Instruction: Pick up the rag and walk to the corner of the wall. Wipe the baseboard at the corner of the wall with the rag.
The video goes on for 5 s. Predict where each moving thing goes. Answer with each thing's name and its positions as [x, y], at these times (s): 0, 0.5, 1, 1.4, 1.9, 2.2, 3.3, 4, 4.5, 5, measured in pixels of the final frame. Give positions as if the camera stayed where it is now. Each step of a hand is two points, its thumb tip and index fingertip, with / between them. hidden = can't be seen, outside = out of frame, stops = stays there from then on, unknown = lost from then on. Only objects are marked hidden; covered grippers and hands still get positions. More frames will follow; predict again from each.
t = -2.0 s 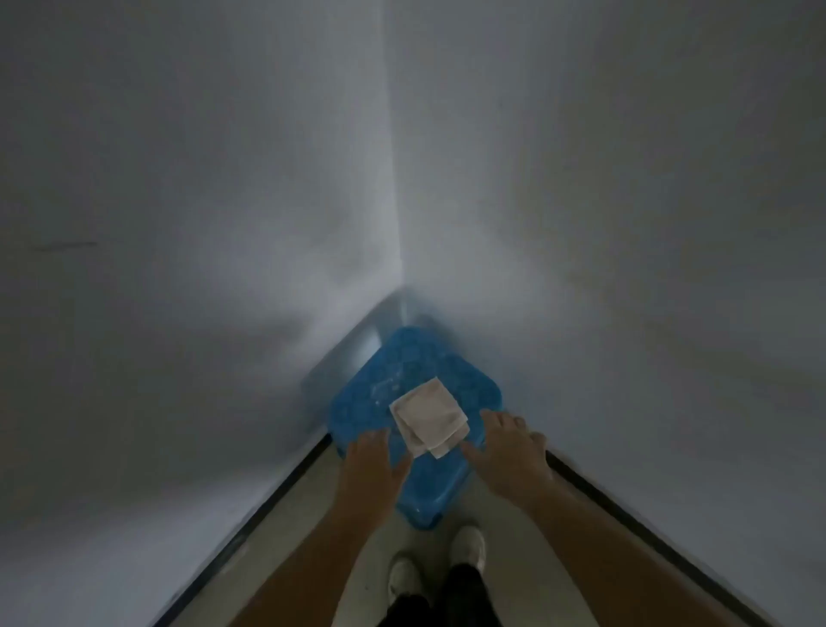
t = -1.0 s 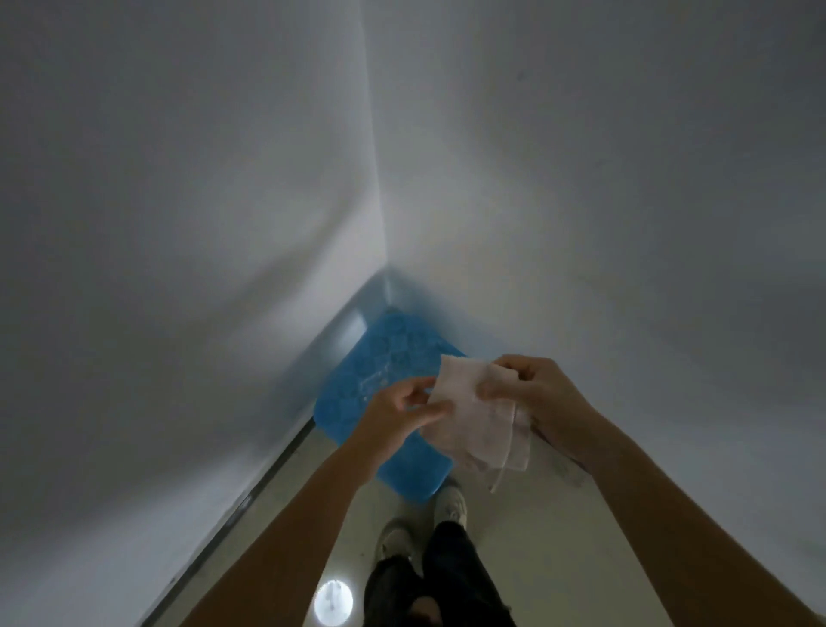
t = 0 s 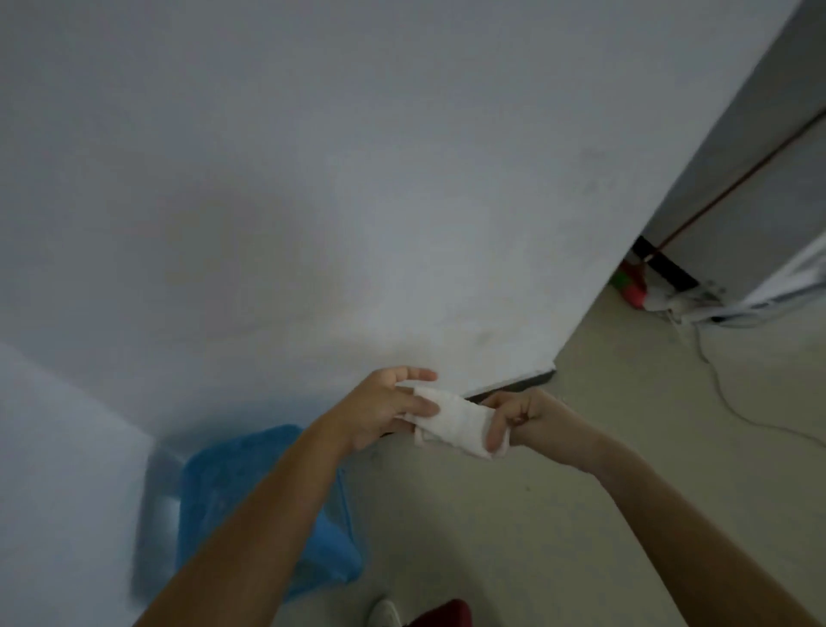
white rag: [457, 423] outside outside outside outside outside outside [796, 321] [749, 327] [742, 322]
left hand: [436, 414]/[438, 382] [819, 487]/[815, 463] outside outside outside outside outside [775, 318]/[766, 314] [752, 309]/[738, 313] [748, 308]/[757, 315]
right hand: [502, 452]/[488, 450] outside outside outside outside outside outside [794, 321]/[797, 320] [751, 328]/[753, 326] [743, 322]/[749, 324]

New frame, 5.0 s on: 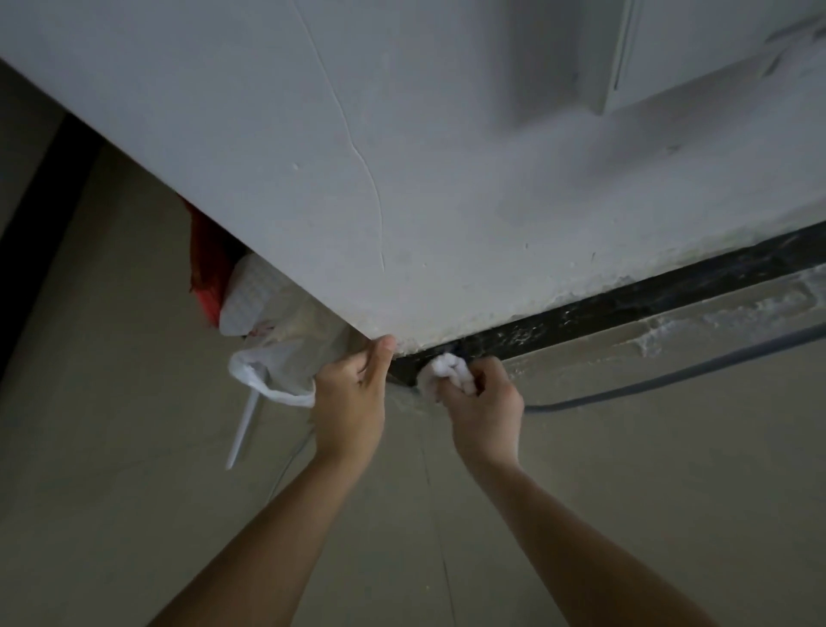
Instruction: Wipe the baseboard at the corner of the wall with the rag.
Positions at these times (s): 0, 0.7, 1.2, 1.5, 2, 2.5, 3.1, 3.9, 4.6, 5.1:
white rag: [444, 376] [480, 376] [477, 373] [492, 383] [555, 352] [547, 346] [590, 366] [589, 340] [622, 329] [538, 346]
left hand: [390, 337]/[365, 391] [392, 336]/[364, 396] [390, 335]/[368, 394] [409, 354]/[388, 331] [428, 358]/[368, 333] [444, 362]/[365, 334] [510, 286]/[551, 199] [498, 288]/[542, 209] [523, 296]/[550, 214] [533, 300]/[551, 210]
right hand: [445, 374]/[464, 385] [472, 379]/[494, 396] [483, 367]/[498, 378] [487, 388]/[502, 391] [556, 359]/[567, 363] [548, 349]/[563, 355] [582, 368]/[584, 371] [582, 340]/[597, 367] [630, 326]/[632, 328] [524, 342]/[557, 362]

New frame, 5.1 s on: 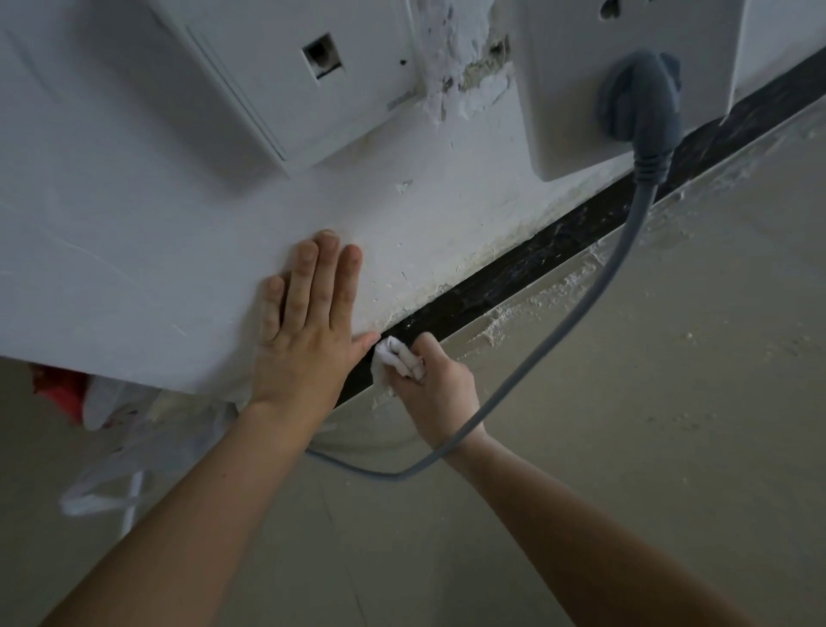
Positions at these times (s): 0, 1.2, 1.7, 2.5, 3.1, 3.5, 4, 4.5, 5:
white rag: [395, 361] [486, 312] [481, 322] [520, 283] [555, 255] [536, 260] [513, 290] [619, 249] [558, 260]
left hand: [378, 321]/[343, 243] [414, 313]/[385, 240] [421, 307]/[388, 238] [429, 295]/[393, 235] [439, 280]/[396, 231] [442, 277]/[395, 230] [444, 277]/[396, 229] [448, 277]/[399, 222] [492, 262]/[492, 190]
right hand: [382, 361]/[415, 372] [480, 309]/[499, 315] [471, 326]/[482, 336] [511, 280]/[526, 291] [552, 249]/[564, 257] [530, 260]/[552, 265] [509, 291]/[508, 310] [623, 245]/[634, 249] [556, 264]/[577, 267]

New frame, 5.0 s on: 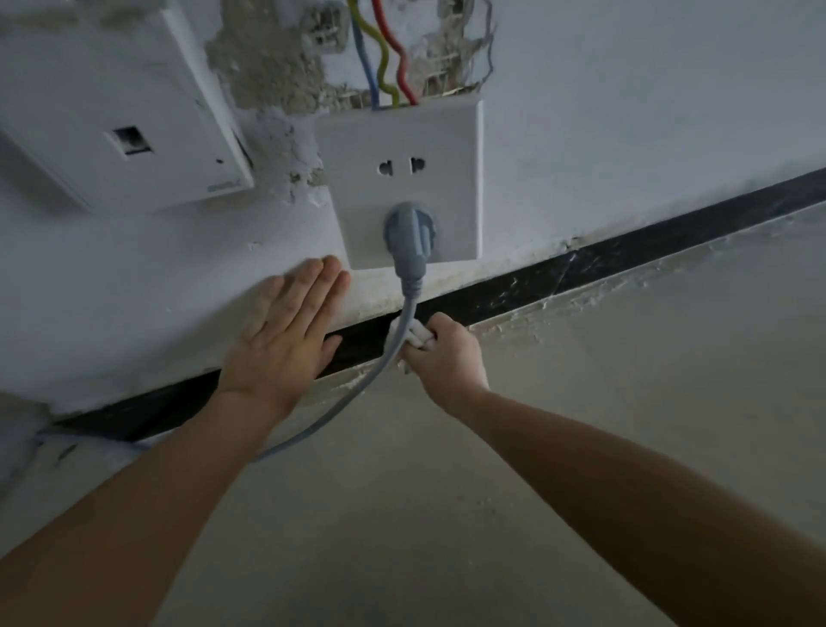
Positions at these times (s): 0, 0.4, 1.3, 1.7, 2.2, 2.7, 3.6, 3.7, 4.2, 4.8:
white rag: [408, 337] [484, 314] [454, 350] [453, 317] [459, 335] [538, 301] [574, 284] [534, 297] [589, 266] [576, 284]
left hand: [342, 327]/[342, 267] [343, 311]/[329, 270] [441, 291]/[448, 217] [435, 270]/[430, 202] [448, 280]/[439, 196] [453, 279]/[440, 196] [462, 275]/[441, 199] [470, 273]/[444, 199] [469, 274]/[442, 201] [529, 262]/[533, 197]
right hand: [406, 340]/[421, 348] [484, 315]/[490, 326] [444, 350]/[466, 357] [449, 312]/[468, 326] [453, 336]/[464, 345] [540, 303]/[543, 307] [574, 286]/[580, 294] [529, 298]/[539, 307] [594, 262]/[594, 271] [571, 289]/[573, 289]

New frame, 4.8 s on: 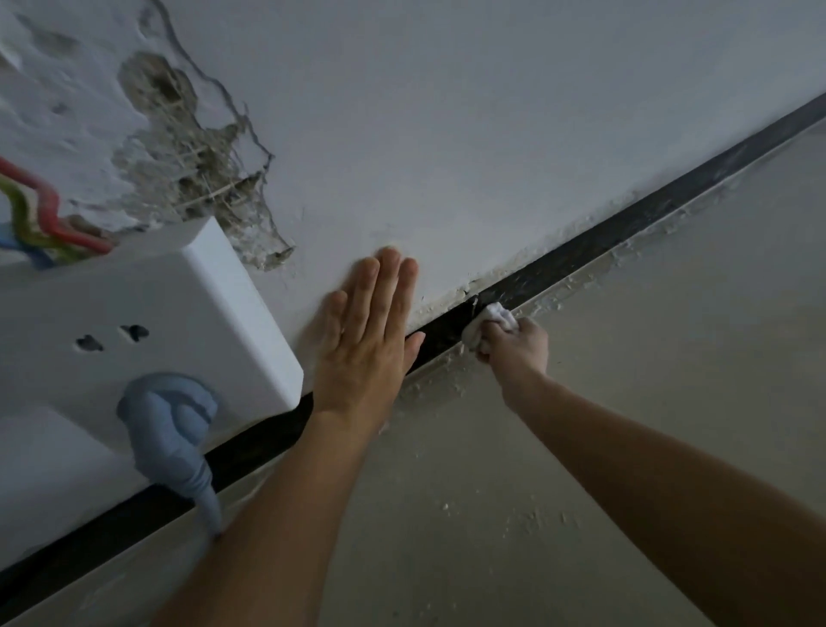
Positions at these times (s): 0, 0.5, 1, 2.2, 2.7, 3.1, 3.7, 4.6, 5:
white rag: [489, 323] [479, 331] [552, 290] [482, 325] [547, 296] [546, 286] [550, 284] [514, 314] [585, 270]
left hand: [424, 323]/[404, 260] [461, 293]/[448, 232] [466, 293]/[452, 231] [450, 297]/[443, 230] [488, 298]/[499, 217] [530, 265]/[558, 179] [531, 256]/[556, 179] [551, 244]/[567, 177] [547, 245]/[564, 176]
right hand: [485, 330]/[487, 329] [476, 336]/[494, 339] [554, 292]/[556, 298] [480, 322]/[494, 328] [548, 296]/[554, 301] [550, 284]/[556, 290] [548, 283]/[563, 295] [512, 314]/[526, 320] [583, 269]/[586, 271]

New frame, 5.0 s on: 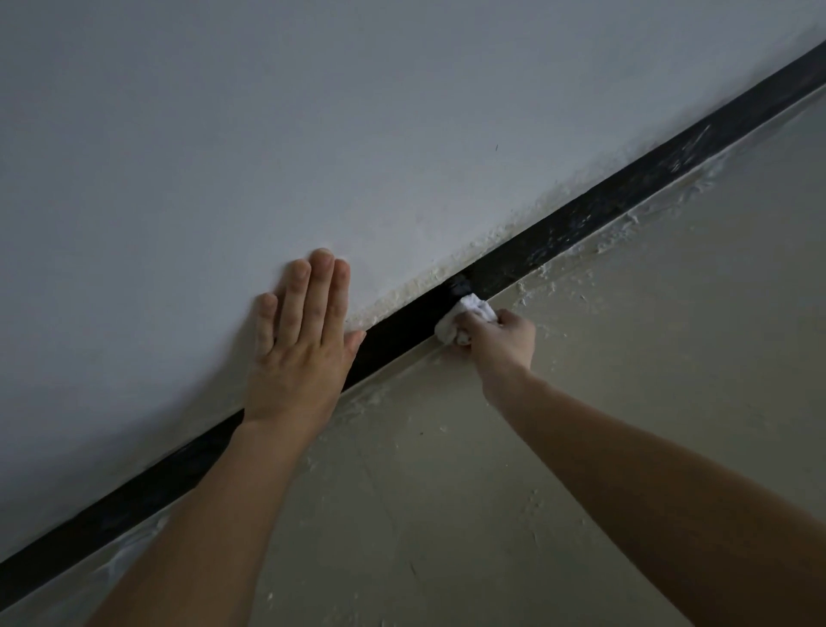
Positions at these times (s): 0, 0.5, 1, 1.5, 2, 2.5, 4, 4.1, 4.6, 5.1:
white rag: [465, 318] [451, 325] [559, 256] [515, 276] [484, 298] [573, 257] [576, 286] [569, 280] [549, 254] [575, 259]
left hand: [362, 321]/[331, 259] [421, 290]/[397, 231] [422, 284]/[395, 228] [419, 283]/[397, 230] [420, 281]/[396, 230] [422, 280]/[395, 230] [508, 222]/[508, 149] [517, 225]/[514, 145] [523, 217]/[539, 116] [549, 167]/[577, 50]
right hand: [462, 318]/[467, 320] [447, 329]/[457, 334] [557, 259]/[563, 264] [515, 277]/[523, 281] [481, 300]/[500, 308] [565, 259]/[573, 265] [576, 288]/[583, 286] [565, 274]/[578, 279] [549, 256]/[569, 258] [572, 266]/[580, 266]

